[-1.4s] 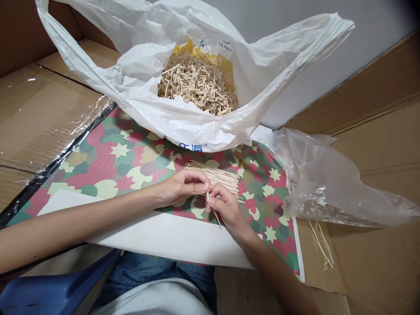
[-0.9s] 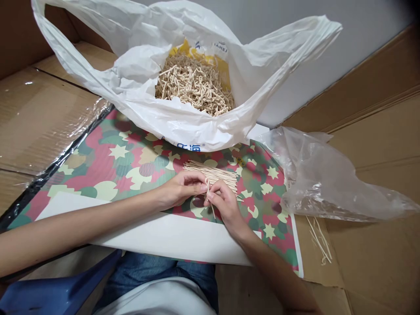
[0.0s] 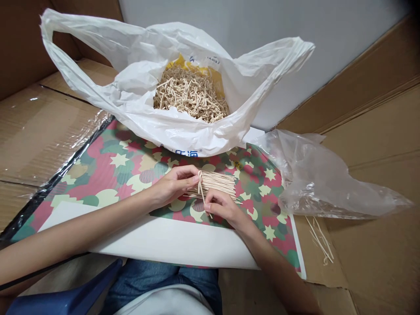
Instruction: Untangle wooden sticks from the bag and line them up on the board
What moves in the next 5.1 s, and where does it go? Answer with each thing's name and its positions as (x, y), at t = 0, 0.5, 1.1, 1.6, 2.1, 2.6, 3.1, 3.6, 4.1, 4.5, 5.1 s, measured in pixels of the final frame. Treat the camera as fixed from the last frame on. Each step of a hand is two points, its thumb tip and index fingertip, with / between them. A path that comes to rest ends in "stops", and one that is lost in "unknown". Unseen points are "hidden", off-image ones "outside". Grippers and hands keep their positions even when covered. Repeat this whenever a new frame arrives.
thin beige bendable stick: (201, 189) (203, 189) (202, 194) (200, 193) (201, 191) (209, 193) (209, 194) (200, 187) (206, 190) (208, 192) (205, 195)
left hand: (200, 179)/(199, 181) (202, 183)/(204, 183) (205, 187)/(212, 188) (203, 185)/(207, 189) (204, 186)/(204, 189) (209, 192)/(211, 192) (207, 193)/(208, 192) (198, 178)/(196, 175) (207, 191)/(207, 195) (207, 196)/(207, 199) (208, 199)/(203, 199)
right hand: (204, 207)/(209, 209) (205, 206)/(209, 208) (202, 214)/(207, 216) (204, 213)/(209, 215) (209, 197)/(207, 198) (208, 194)/(208, 200) (206, 196)/(206, 201) (203, 202)/(204, 204) (213, 190)/(214, 196) (211, 192)/(210, 197) (209, 200)/(207, 207)

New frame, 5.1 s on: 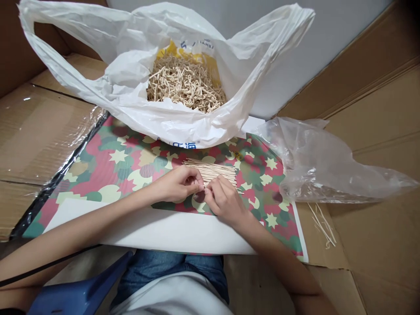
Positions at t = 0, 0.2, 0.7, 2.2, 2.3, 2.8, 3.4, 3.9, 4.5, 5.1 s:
thin beige bendable stick: (205, 186) (202, 187) (204, 187) (205, 195) (206, 190) (209, 196) (204, 190) (203, 191) (204, 205) (209, 199)
left hand: (207, 189)/(202, 190) (202, 189)/(199, 190) (204, 187)/(200, 191) (205, 196)/(203, 197) (203, 191)/(204, 190) (203, 199)/(201, 197) (203, 185)/(200, 192) (203, 184)/(201, 191) (209, 197)/(196, 206) (210, 195)/(196, 207)
right hand: (208, 191)/(207, 198) (206, 190)/(205, 197) (204, 189)/(207, 188) (206, 192)/(210, 195) (207, 190)/(210, 194) (205, 194)/(206, 199) (202, 196)/(203, 191) (207, 191)/(208, 193) (206, 204)/(211, 210) (214, 201)/(218, 210)

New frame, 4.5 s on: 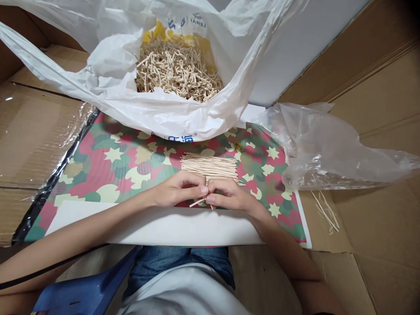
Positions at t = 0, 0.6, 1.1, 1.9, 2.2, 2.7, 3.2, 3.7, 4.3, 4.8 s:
thin beige bendable stick: (205, 199) (209, 194) (210, 201) (210, 204) (211, 207) (209, 210) (205, 188) hidden hidden hidden
left hand: (209, 192)/(196, 202) (210, 189)/(196, 203) (206, 201)/(203, 208) (208, 203)/(203, 211) (212, 211)/(198, 217) (212, 211)/(189, 224) (200, 186)/(201, 188) unknown
right hand: (207, 199)/(212, 204) (215, 195)/(219, 204) (214, 191)/(212, 203) (215, 204)/(218, 216) (213, 208)/(221, 219) (217, 209)/(226, 219) (241, 176)/(224, 169) (227, 168)/(222, 168) (232, 160)/(228, 166) (215, 172)/(215, 174)

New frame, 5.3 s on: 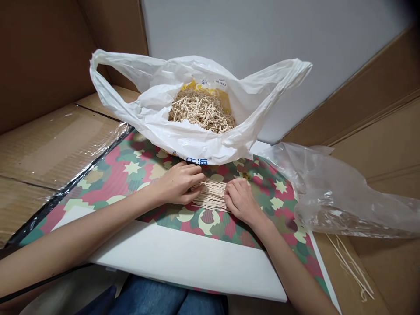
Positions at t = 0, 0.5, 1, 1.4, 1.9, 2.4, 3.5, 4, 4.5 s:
thin beige bendable stick: hidden hidden (218, 200) (209, 199) (209, 203) (215, 207) (215, 212) (215, 211) (217, 205)
left hand: (201, 187)/(200, 184) (201, 185)/(199, 186) (213, 203)/(208, 200) (213, 212)/(213, 200) (214, 211)/(210, 202) (214, 199)/(210, 194) (213, 206)/(213, 203) (214, 200)/(213, 199) (217, 203)/(218, 201)
right hand: (227, 193)/(226, 196) (226, 193)/(226, 193) (232, 195)/(227, 199) (220, 205)/(217, 210) (218, 205)/(215, 209) (222, 203)/(220, 210) (215, 208)/(216, 213) (214, 206)/(215, 211) (217, 203)/(219, 209)

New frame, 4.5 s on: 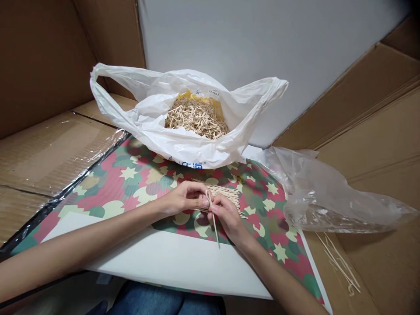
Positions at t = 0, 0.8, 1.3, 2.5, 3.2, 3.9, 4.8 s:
thin beige bendable stick: (211, 207) (211, 208) (210, 208) (205, 192) (213, 202) (212, 207) (207, 210)
left hand: (211, 205)/(212, 203) (211, 200)/(209, 202) (211, 200)/(208, 204) (202, 179)/(199, 179) (213, 202)/(211, 205) (215, 206)/(208, 209) (208, 212)/(202, 216)
right hand: (212, 206)/(213, 211) (210, 206)/(212, 212) (211, 205)/(213, 213) (210, 205)/(212, 209) (216, 201)/(217, 206) (216, 207)/(219, 211) (211, 213)/(211, 220)

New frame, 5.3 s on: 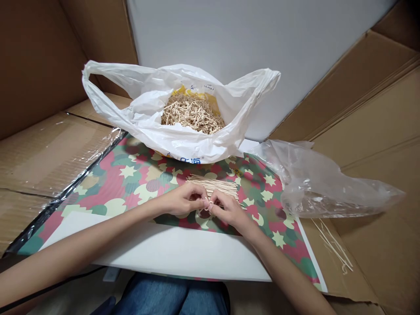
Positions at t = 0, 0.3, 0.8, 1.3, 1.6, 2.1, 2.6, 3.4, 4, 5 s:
thin beige bendable stick: (208, 207) (212, 199) (211, 203) (212, 202) (212, 199) (211, 207) (207, 203) (209, 203) (209, 217) (213, 207)
left hand: (212, 204)/(205, 209) (210, 197)/(209, 196) (212, 204)/(208, 210) (208, 200)/(210, 203) (206, 197)/(208, 195) (205, 204)/(203, 205) (206, 201)/(203, 206) (205, 195)/(203, 201) (212, 211)/(201, 221) (207, 204)/(200, 213)
right hand: (207, 205)/(213, 208) (210, 201)/(216, 204) (212, 202)/(214, 204) (213, 200)/(216, 205) (215, 198)/(216, 203) (210, 201)/(212, 209) (207, 206)/(207, 205) (212, 202)/(211, 207) (212, 213)/(214, 223) (223, 211)/(225, 223)

